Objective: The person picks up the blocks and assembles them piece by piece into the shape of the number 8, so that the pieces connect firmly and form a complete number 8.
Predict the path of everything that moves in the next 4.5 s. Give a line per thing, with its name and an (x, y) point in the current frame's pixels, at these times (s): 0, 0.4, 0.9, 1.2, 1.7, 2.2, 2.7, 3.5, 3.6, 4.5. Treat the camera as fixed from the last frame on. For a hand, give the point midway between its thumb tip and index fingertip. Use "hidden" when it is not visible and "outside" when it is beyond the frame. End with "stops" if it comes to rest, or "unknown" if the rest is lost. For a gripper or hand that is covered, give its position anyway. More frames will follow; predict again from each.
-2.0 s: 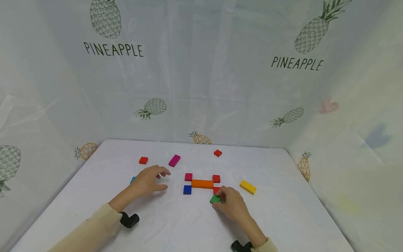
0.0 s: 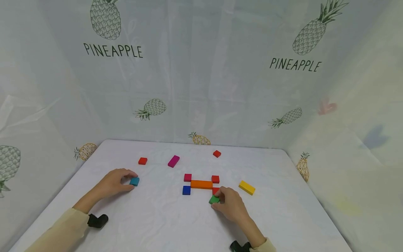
teal square block: (134, 181) (134, 182) (136, 183) (140, 184) (146, 187) (155, 188) (165, 192) (180, 199) (181, 199) (188, 199)
left hand: (133, 186) (133, 186) (135, 187) (138, 188) (146, 191) (155, 192) (166, 196) (182, 203) (183, 203) (190, 205)

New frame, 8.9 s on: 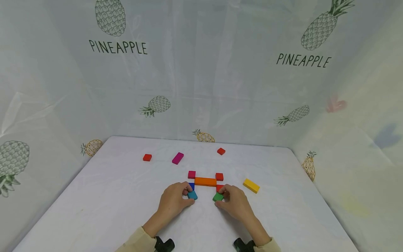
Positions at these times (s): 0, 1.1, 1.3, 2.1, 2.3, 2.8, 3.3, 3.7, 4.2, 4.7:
yellow rectangular block: (252, 185) (252, 185) (252, 185) (251, 185) (251, 185) (246, 185) (231, 189) (219, 195) (211, 199) (206, 202)
right hand: (218, 202) (251, 188) (255, 188) (251, 188) (251, 188) (245, 188) (231, 192) (217, 199) (208, 203) (204, 206)

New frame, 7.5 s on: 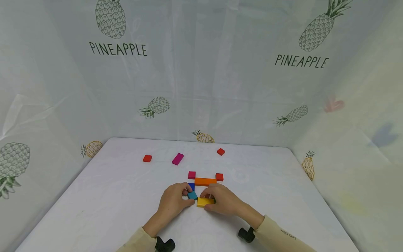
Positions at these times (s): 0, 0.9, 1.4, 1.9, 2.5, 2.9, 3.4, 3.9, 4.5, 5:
red square block: (221, 151) (221, 151) (221, 151) (221, 151) (221, 151) (221, 151) (220, 151) (220, 151) (218, 158) (215, 165)
right hand: (203, 207) (202, 207) (208, 191) (221, 165) (224, 156) (224, 154) (222, 153) (222, 154) (220, 160) (216, 168)

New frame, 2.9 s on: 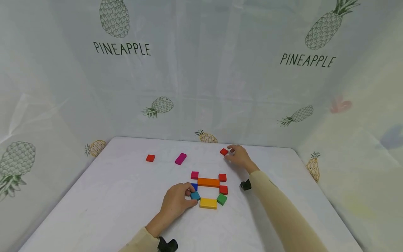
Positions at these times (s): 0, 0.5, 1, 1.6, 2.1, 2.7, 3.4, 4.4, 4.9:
red square block: (224, 151) (224, 151) (223, 152) (222, 158) (218, 166) (219, 169) stops
right hand: (228, 154) (226, 153) (225, 154) (223, 160) (219, 168) (220, 171) stops

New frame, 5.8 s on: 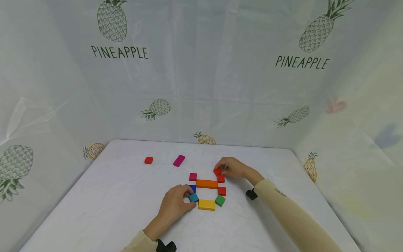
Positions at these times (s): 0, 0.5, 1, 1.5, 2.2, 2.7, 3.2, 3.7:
red square block: (149, 160) (149, 160) (149, 160) (149, 160) (149, 160) (149, 159) (151, 160) (167, 157)
left hand: (195, 204) (195, 204) (185, 199) (159, 173) (149, 163) (149, 163) (151, 163) (167, 160)

